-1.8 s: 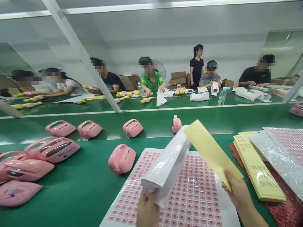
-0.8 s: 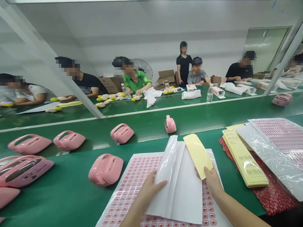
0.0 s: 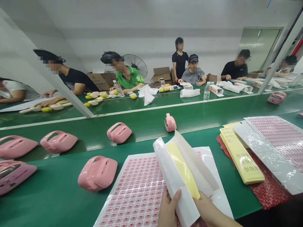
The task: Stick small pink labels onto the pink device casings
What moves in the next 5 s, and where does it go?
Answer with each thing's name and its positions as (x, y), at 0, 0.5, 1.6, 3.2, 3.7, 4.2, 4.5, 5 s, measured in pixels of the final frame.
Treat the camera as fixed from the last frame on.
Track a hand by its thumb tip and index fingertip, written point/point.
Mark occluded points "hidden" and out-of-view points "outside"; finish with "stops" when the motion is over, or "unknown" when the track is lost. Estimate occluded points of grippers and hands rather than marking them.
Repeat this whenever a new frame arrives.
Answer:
folded white backing sheet: (179, 180) (177, 175) (180, 160) hidden hidden (237, 175) outside (287, 191)
pink device casing: (170, 123) (170, 123) (170, 123) (178, 126) (178, 135) stops
left hand: (180, 186)/(174, 181) (179, 184)/(170, 175) (181, 173)/(175, 156) unknown
right hand: (183, 193)/(180, 197) (200, 212)/(194, 197) (191, 176)/(177, 173) (184, 120)/(182, 121) (180, 140)/(179, 129) (242, 174)/(230, 163) outside (280, 163)/(275, 151)

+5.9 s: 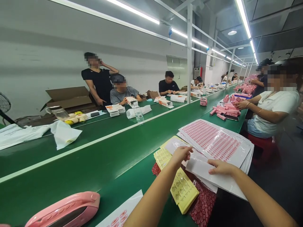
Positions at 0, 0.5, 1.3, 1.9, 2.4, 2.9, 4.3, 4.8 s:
folded white backing sheet: (211, 172) (214, 177) (210, 169) (199, 161) hidden hidden hidden hidden
pink device casing: (65, 211) (65, 211) (65, 211) (65, 211) (65, 211) (65, 211) (71, 214) outside
left hand: (194, 153)/(193, 155) (204, 166)/(205, 167) (193, 169)/(196, 169) (199, 189)/(196, 172) unknown
right hand: (209, 173)/(206, 170) (198, 159)/(202, 158) (227, 171)/(224, 172) (210, 168)/(211, 157) (198, 163)/(200, 146) unknown

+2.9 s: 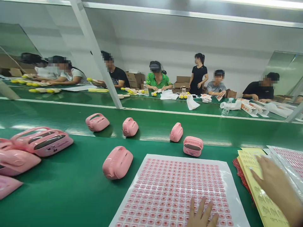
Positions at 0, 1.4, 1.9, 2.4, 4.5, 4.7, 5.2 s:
pink device casing: (193, 146) (191, 147) (191, 161) (186, 178) (191, 181) (191, 181) (182, 179)
pink device casing: (176, 132) (147, 142) (150, 144) stops
left hand: (213, 223)/(216, 215) (146, 138)/(141, 136) (183, 175)/(175, 152) (173, 174)/(180, 165) unknown

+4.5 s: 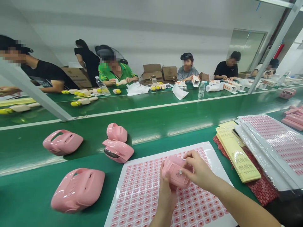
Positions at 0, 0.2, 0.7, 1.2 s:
pink device casing: (176, 172) (175, 172) (169, 171) (148, 170)
right hand: (183, 169)/(182, 171) (184, 184)/(180, 189) (232, 132)/(232, 133) (194, 150)/(191, 143)

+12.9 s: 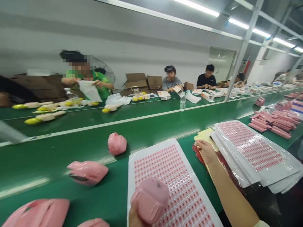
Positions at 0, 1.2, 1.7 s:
pink device casing: (150, 199) (153, 193) (142, 211)
left hand: (137, 194)/(146, 183) (143, 191)/(141, 181) (120, 223)/(131, 201)
right hand: (195, 141)/(194, 145) (161, 196)/(158, 199) (205, 136)/(206, 136)

